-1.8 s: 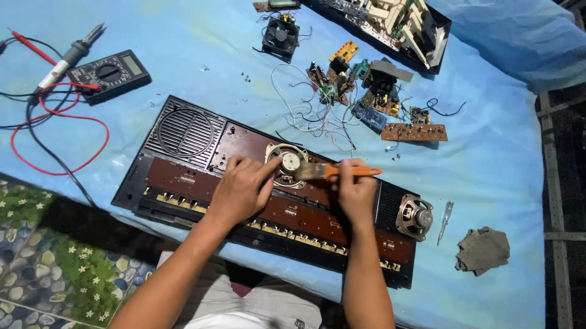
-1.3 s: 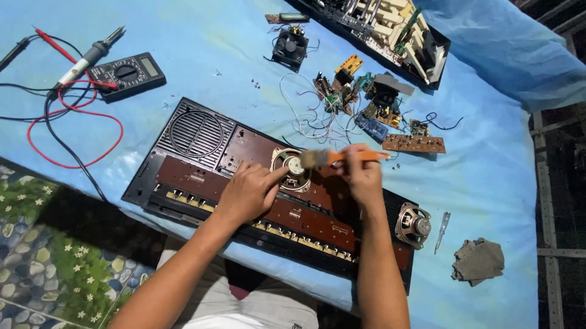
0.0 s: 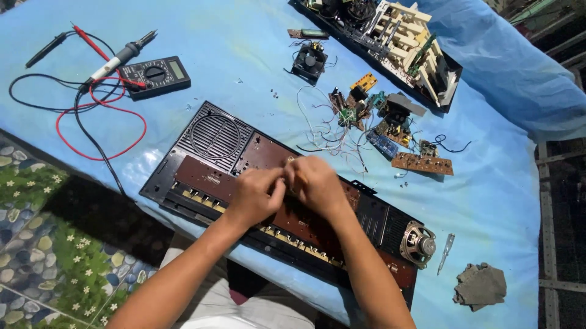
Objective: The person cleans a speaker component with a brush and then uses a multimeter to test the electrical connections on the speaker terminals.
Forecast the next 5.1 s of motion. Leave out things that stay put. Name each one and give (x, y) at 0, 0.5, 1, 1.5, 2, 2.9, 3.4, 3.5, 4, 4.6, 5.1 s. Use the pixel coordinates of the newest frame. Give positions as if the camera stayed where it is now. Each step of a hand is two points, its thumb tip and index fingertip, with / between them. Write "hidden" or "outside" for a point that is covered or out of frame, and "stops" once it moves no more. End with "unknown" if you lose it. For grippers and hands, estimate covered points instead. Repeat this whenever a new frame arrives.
orange-handled paintbrush: hidden (316, 198) (357, 193) (359, 197) (343, 201) (377, 196) (368, 194) (384, 202) (370, 201) (383, 204) (381, 209)
small metal-framed speaker without cone: (291, 179) (300, 178) (301, 180) (303, 181) (300, 182) (307, 171) (320, 178) (318, 176) (320, 179) (329, 182) (334, 191)
left hand: (282, 182)/(287, 175) (273, 172)/(281, 169) (273, 177)/(284, 170) (276, 185)/(284, 181) (280, 192)/(288, 184) (305, 153)/(297, 180) (311, 157)/(309, 189) (308, 154)/(308, 189) (317, 162)/(309, 190) (326, 174)/(330, 196) (323, 168)/(334, 180)
right hand: (289, 170)/(292, 170) (306, 193)/(304, 195) (360, 188)/(350, 193) (356, 187)/(349, 194) (342, 193)/(337, 198) (397, 192)/(379, 190) (371, 189)/(361, 189) (394, 194)/(382, 193) (371, 192)/(359, 196) (364, 187)/(355, 184) (362, 196)/(362, 194)

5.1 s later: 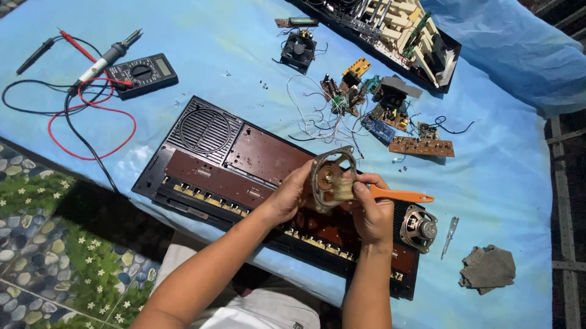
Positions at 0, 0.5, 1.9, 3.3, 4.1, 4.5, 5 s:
orange-handled paintbrush: (379, 193) (367, 192) (387, 168) (374, 169) (366, 177) (369, 175) (376, 170)
small metal-framed speaker without cone: (331, 178) (311, 181) (333, 148) (336, 158) (332, 156) (332, 153) (331, 151)
left hand: (318, 156)/(331, 168) (309, 160)/(319, 170) (339, 133)/(336, 150) (338, 131)/(322, 159) (331, 127)/(322, 155) (328, 123)/(317, 153) (326, 121)/(317, 152)
right hand: (359, 181)/(359, 180) (342, 183)/(342, 180) (372, 149)/(378, 147) (362, 153)/(358, 165) (352, 160)/(349, 172) (356, 161)/(355, 174) (364, 154)/(362, 167)

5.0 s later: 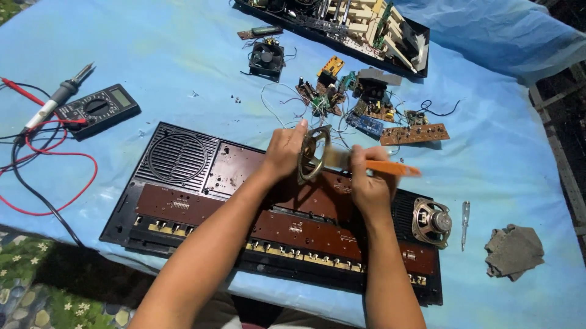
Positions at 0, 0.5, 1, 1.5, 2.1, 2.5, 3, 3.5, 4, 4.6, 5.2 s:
orange-handled paintbrush: (368, 164) (380, 164) (357, 169) (367, 171) (369, 166) (372, 169) (349, 171) (347, 171) (376, 163) (348, 172) (344, 176)
right hand: (351, 150)/(351, 164) (364, 143)/(358, 157) (336, 154)/(341, 165) (349, 155)/(351, 160) (354, 148)/(355, 151) (353, 149)/(351, 158) (336, 160)/(339, 173) (330, 160)/(334, 173) (366, 149)/(362, 164) (316, 163)/(317, 156) (307, 170)/(308, 163)

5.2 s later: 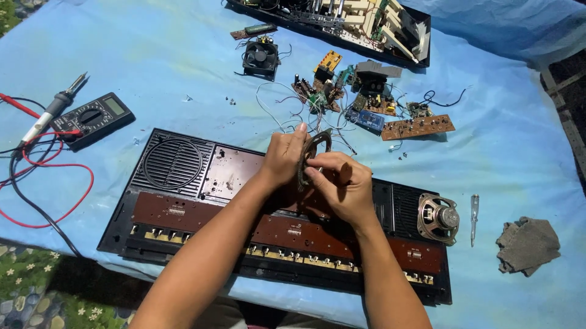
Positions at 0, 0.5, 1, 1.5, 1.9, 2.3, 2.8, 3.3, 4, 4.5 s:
orange-handled paintbrush: (344, 174) (336, 178) (336, 166) (338, 162) (341, 170) (345, 166) (336, 169) (346, 171) (348, 169) (344, 171)
left hand: (300, 126)/(307, 158) (302, 126)/(306, 159) (305, 127)/(305, 161) (303, 123)/(302, 162) (302, 125)/(303, 160) (307, 128)/(309, 160) (308, 128)/(304, 166) (311, 135)/(304, 164) (309, 133)/(305, 166) (302, 130)/(301, 160)
right hand: (306, 169)/(307, 162) (304, 168)/(305, 165) (315, 162)/(313, 164) (313, 163)/(312, 164) (308, 165)/(308, 166) (313, 164)/(314, 165) (308, 174)/(314, 172) (311, 180)/(314, 181) (314, 177)/(318, 172) (308, 176)/(309, 172)

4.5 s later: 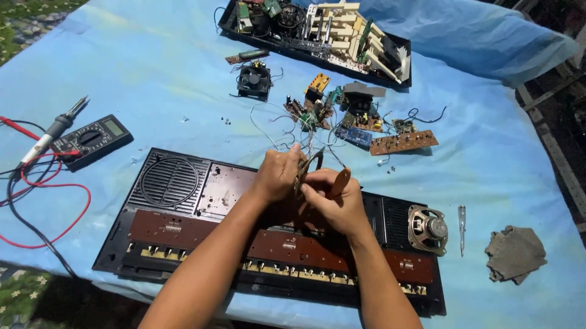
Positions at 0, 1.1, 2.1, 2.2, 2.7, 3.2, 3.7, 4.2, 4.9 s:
orange-handled paintbrush: (337, 186) (333, 184) (331, 185) (332, 185) (332, 184) (332, 184) (333, 189) (381, 182) (368, 177)
left hand: (295, 147)/(295, 176) (302, 150)/(299, 178) (305, 153)/(299, 181) (305, 152)/(300, 180) (304, 152)/(300, 179) (304, 152)/(304, 177) (291, 141)/(303, 171) (286, 136)/(293, 174) (288, 140)/(305, 169)
right hand: (303, 191)/(304, 186) (304, 192)/(307, 193) (309, 191)/(308, 198) (308, 192)/(308, 197) (308, 190)/(309, 195) (308, 190)/(310, 195) (300, 191)/(299, 190) (385, 160)/(370, 169) (364, 159)/(359, 170)

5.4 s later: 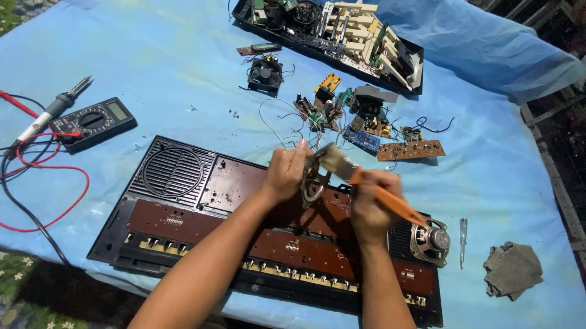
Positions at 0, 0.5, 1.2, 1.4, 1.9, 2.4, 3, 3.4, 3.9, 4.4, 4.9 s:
orange-handled paintbrush: (370, 184) (368, 193) (380, 182) (365, 193) (361, 196) (373, 188) (359, 198) (363, 198) (374, 191) (363, 192) (362, 198)
left hand: (302, 141)/(313, 171) (297, 138)/(312, 163) (302, 143)/(305, 171) (306, 143)/(311, 173) (311, 148)/(305, 176) (311, 150)/(307, 179) (311, 146)/(304, 179) (313, 150)/(304, 177) (311, 147)/(304, 182) (311, 146)/(305, 178) (317, 153)/(307, 179)
right hand: (368, 171)/(363, 180) (367, 173)/(363, 190) (391, 165)/(373, 174) (353, 170)/(346, 185) (364, 171)/(353, 190) (384, 170)/(367, 181) (356, 175)/(348, 195) (365, 175)/(357, 194) (385, 174)/(369, 182) (360, 171)/(345, 185) (363, 176)/(354, 196)

